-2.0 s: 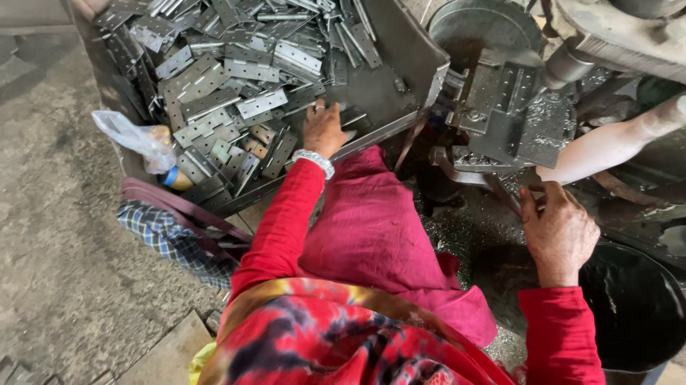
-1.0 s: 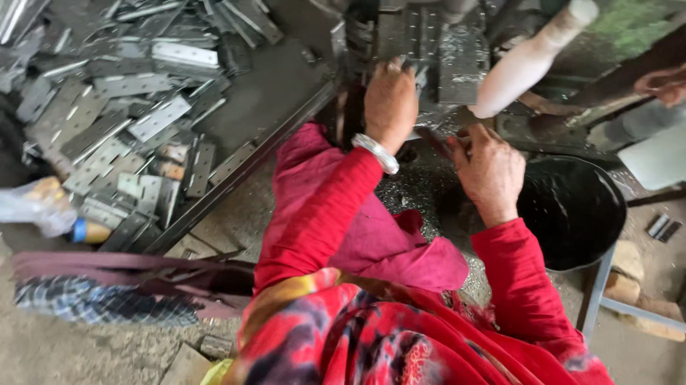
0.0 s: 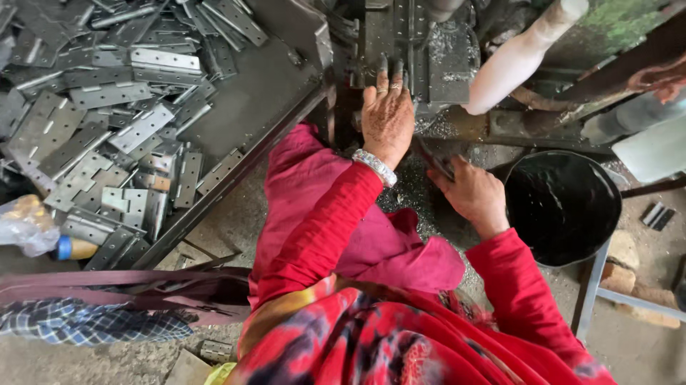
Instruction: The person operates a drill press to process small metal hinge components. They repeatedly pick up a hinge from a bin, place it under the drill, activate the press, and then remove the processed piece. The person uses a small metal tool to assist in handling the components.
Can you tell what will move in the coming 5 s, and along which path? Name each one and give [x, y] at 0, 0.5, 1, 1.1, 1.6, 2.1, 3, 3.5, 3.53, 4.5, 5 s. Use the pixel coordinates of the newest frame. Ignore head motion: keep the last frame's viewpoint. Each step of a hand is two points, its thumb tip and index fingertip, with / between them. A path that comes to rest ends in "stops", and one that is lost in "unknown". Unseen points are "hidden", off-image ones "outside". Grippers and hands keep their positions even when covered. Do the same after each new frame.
bent metal lever handle: [431, 158] [426, 163] [431, 174] [433, 167] [428, 172] [435, 170] [431, 157] [430, 160] [428, 160] [426, 168] [430, 182]
steel hinge: [408, 62] [408, 57] [411, 42] [414, 35] [413, 36] [422, 13] [411, 95] [408, 73] [410, 71] [409, 60] [408, 48]
left hand: [409, 100]/[401, 77] [403, 89]/[400, 72] [407, 74]/[402, 65] [407, 74]/[403, 61] [406, 81]/[400, 71] [423, 60]/[415, 45] [419, 116]/[407, 107] [422, 92]/[402, 70] [421, 93]/[402, 69] [412, 92]/[403, 83] [411, 84]/[402, 70]
right hand: [434, 183]/[454, 179] [432, 189]/[452, 184] [435, 180]/[451, 179] [430, 184]/[448, 180] [425, 198]/[444, 193] [432, 190]/[452, 184] [446, 155]/[464, 156] [436, 173]/[454, 165] [436, 177]/[454, 171] [431, 191]/[454, 186] [429, 193]/[447, 190]

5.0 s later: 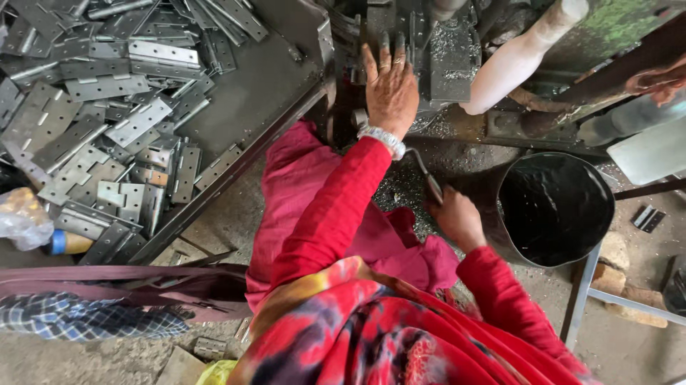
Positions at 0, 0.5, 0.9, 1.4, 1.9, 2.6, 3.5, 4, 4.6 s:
bent metal lever handle: [427, 175] [426, 177] [433, 159] [425, 126] [422, 122] [383, 153] [426, 152] [424, 152] [427, 170]
steel hinge: [411, 38] [408, 27] [408, 20] [408, 20] [408, 20] [408, 20] [413, 26] [411, 14] hidden
steel hinge: hidden hidden [214, 47] [231, 19] [251, 48] [454, 159] [413, 74] [412, 54] [414, 34]
left hand: [412, 75]/[403, 61] [417, 62]/[408, 47] [365, 104]/[366, 92] [235, 19]/[241, 8] [248, 49]/[249, 47] [450, 151]/[447, 134] [411, 106]/[396, 88] [419, 74]/[400, 55] [414, 76]/[408, 58]
right hand: [426, 187]/[443, 185] [430, 197]/[447, 194] [445, 155]/[462, 144] [438, 102]/[454, 88] [433, 126]/[450, 111] [462, 164]/[466, 135] [430, 161]/[448, 145] [430, 172]/[449, 158] [425, 186]/[444, 185]

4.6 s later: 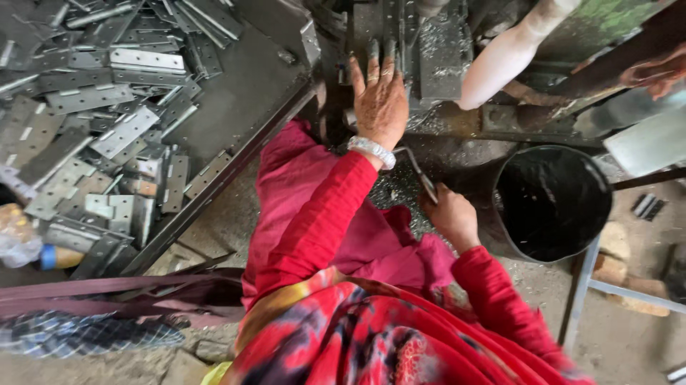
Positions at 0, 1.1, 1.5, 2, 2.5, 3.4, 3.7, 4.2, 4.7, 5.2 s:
bent metal lever handle: [421, 175] [422, 170] [436, 162] [431, 154] [418, 157] [417, 167] [418, 170] [421, 178] [420, 166] [424, 160]
steel hinge: [400, 45] [399, 25] [412, 125] [406, 98] [399, 70] [398, 63] [396, 53] [397, 61] [398, 47] [404, 27]
left hand: [404, 85]/[397, 67] [406, 66]/[396, 50] [399, 135]/[407, 121] [396, 127]/[397, 113] [414, 94]/[392, 74] [405, 92]/[391, 72] [399, 90]/[390, 66] [401, 89]/[393, 72] [400, 83]/[391, 58] [406, 72]/[398, 56]
right hand: [420, 191]/[439, 189] [424, 192]/[443, 180] [449, 140]/[465, 125] [445, 141]/[462, 129] [427, 180]/[451, 169] [420, 189]/[442, 182] [415, 192]/[436, 189] [416, 194]/[436, 190] [422, 189]/[444, 187] [428, 187]/[450, 181]

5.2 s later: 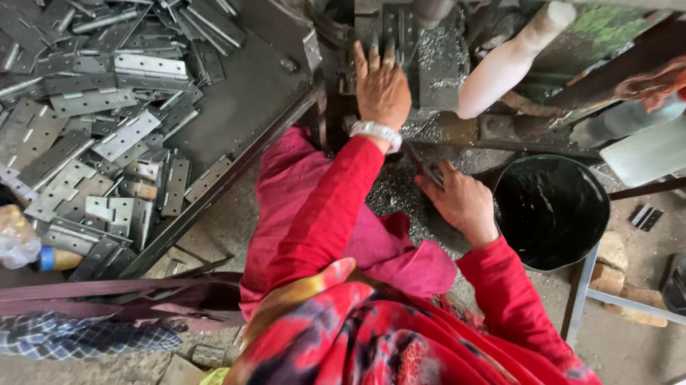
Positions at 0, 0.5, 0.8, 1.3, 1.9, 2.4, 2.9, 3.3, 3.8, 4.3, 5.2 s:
bent metal lever handle: [420, 164] [407, 166] [410, 148] [415, 144] [412, 149] [414, 153] [418, 156] [420, 157] [424, 161] [420, 181] [420, 178]
shiny steel hinge: [151, 70] [151, 70] [151, 70] [151, 70] [151, 70] [148, 92] [305, 127] [399, 102] [402, 87] [398, 70] [398, 43]
steel hinge: hidden hidden hidden [227, 66] [248, 85] [263, 94] stops
steel hinge: hidden hidden hidden hidden [197, 106] [249, 120] stops
left hand: [402, 78]/[394, 63] [356, 92]/[355, 78] [226, 75]/[197, 63] [236, 95]/[225, 90] [250, 103]/[241, 88] [200, 124]/[209, 109] [301, 122]/[304, 106] [404, 124]/[396, 109] [401, 113]/[390, 97] [402, 104]/[391, 92] [401, 85]/[395, 66]
right hand: [424, 190]/[445, 184] [419, 182]/[435, 171] [429, 138]/[444, 129] [433, 137]/[449, 130] [429, 142]/[443, 140] [429, 145]/[441, 144] [432, 150]/[449, 148] [429, 159]/[447, 149] [424, 167]/[441, 153] [417, 202]/[437, 196] [418, 201]/[439, 195]

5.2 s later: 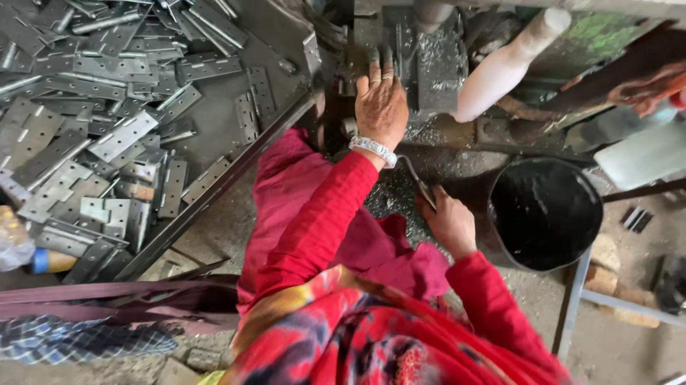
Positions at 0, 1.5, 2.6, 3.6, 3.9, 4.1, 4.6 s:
bent metal lever handle: [418, 182] [422, 166] [415, 158] [417, 176] [419, 185] [417, 172] [416, 170]
shiny steel hinge: [398, 48] [421, 108] [397, 76] [393, 72] [393, 63] [396, 56] [397, 43]
left hand: [401, 89]/[394, 70] [407, 120]/[417, 106] [409, 94]/[388, 67] [395, 101]/[385, 76] [397, 101]/[392, 82] [399, 97]/[389, 79] [399, 78]/[388, 66]
right hand: [416, 205]/[437, 199] [438, 165]/[454, 150] [428, 172]/[446, 163] [421, 202]/[439, 198] [416, 205]/[434, 200] [423, 195]/[442, 194] [420, 198]/[438, 195]

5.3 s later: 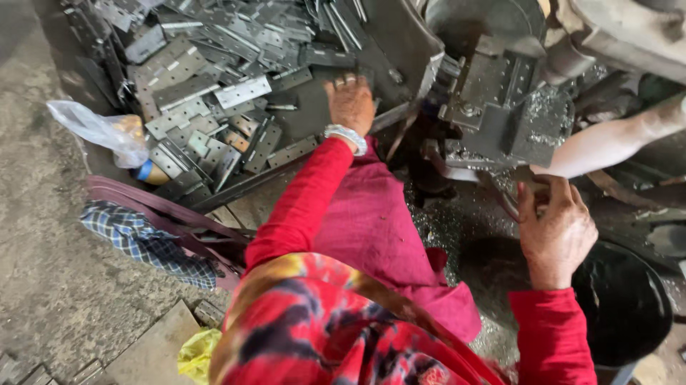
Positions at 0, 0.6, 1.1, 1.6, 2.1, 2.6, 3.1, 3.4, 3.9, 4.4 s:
bent metal lever handle: [502, 197] [494, 189] [498, 205] [438, 177] [512, 214] [513, 203] [491, 224] [489, 215] [492, 219] [486, 228]
shiny steel hinge: [517, 80] [517, 80] [517, 80] [517, 80] [517, 80] [517, 80] [528, 69] [522, 73] hidden hidden
steel hinge: [362, 86] [360, 89] [500, 160] [509, 190] [512, 136] [505, 135] [515, 118] [514, 114] [523, 102] [524, 82]
steel hinge: [341, 105] [323, 118] [330, 115] stops
left hand: [365, 90]/[361, 79] [363, 99]/[368, 81] [502, 176]/[505, 155] [520, 195]/[522, 180] [507, 139]/[502, 114] [504, 167]/[498, 140] [507, 145]/[502, 125] [506, 142]/[502, 127] [512, 130]/[508, 116] [511, 117]/[509, 103]
right hand: [521, 189]/[540, 187] [515, 187]/[531, 181] [495, 208]/[527, 167] [521, 215]/[528, 183] [539, 207]/[556, 193] [535, 203]/[548, 207] [478, 242]/[494, 248] [488, 241]/[505, 248] [492, 241]/[510, 247] [485, 237]/[499, 242]

